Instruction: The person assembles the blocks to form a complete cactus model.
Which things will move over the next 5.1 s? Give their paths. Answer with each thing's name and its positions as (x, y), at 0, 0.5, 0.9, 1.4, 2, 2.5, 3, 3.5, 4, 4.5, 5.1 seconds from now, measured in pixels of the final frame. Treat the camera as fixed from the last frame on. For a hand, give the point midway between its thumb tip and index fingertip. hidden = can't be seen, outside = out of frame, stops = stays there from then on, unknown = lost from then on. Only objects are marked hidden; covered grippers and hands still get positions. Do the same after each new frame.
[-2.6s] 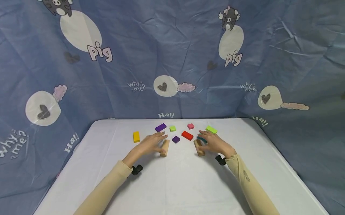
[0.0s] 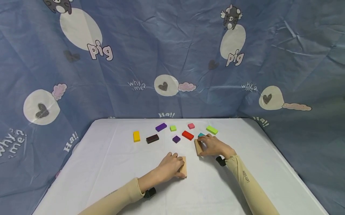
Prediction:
light wooden plank block: (183, 167) (185, 172) (185, 173) stops
tan wooden plank block: (198, 148) (198, 148) (198, 148) (198, 148) (198, 147) (190, 144) (184, 148) (183, 150) (183, 151) (183, 153) (184, 154)
left hand: (180, 172) (181, 178) stops
right hand: (194, 147) (195, 147) (195, 147) (195, 148) (195, 147) (186, 145) (180, 148) (179, 149) (179, 149) (180, 151) (180, 153)

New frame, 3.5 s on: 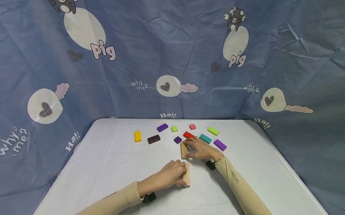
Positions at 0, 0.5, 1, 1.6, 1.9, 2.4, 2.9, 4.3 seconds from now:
right hand: (180, 149) (181, 149) (182, 151) (182, 153) (181, 153) (181, 154) (181, 148) (175, 138)

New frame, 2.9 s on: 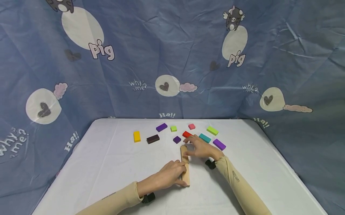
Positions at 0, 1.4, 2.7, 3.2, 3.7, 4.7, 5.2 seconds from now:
small dark purple square block: (177, 140) (176, 140) (182, 141) stops
right hand: (180, 148) (174, 138) (181, 141) (180, 142) (180, 143) (201, 137) (213, 139)

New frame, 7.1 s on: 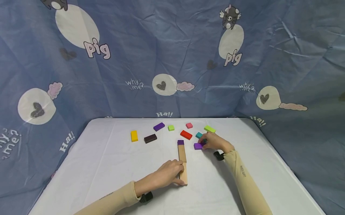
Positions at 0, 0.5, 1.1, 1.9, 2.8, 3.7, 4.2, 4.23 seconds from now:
purple rectangular block: (199, 146) (192, 147) stops
right hand: (197, 146) (190, 147) (187, 148) (197, 138) (198, 137) (198, 140) (193, 139) (193, 139)

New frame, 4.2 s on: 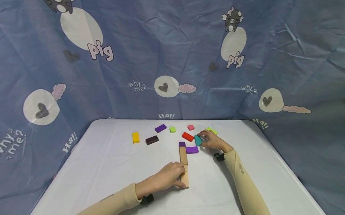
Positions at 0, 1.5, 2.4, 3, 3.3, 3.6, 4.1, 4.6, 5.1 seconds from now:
right hand: (195, 140) (193, 142) (203, 132) (210, 132) (210, 133) (211, 134) (210, 132) stops

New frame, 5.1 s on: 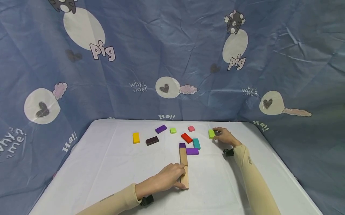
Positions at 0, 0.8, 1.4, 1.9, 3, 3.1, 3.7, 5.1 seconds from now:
lime green rectangular block: (212, 134) (197, 132) (195, 133) stops
left hand: (181, 183) (181, 183) (181, 183) (181, 183) (181, 183) (181, 183) (182, 183) (184, 138)
right hand: (209, 133) (195, 132) (192, 132) (191, 133) (194, 131) (193, 131) (192, 137) (193, 137)

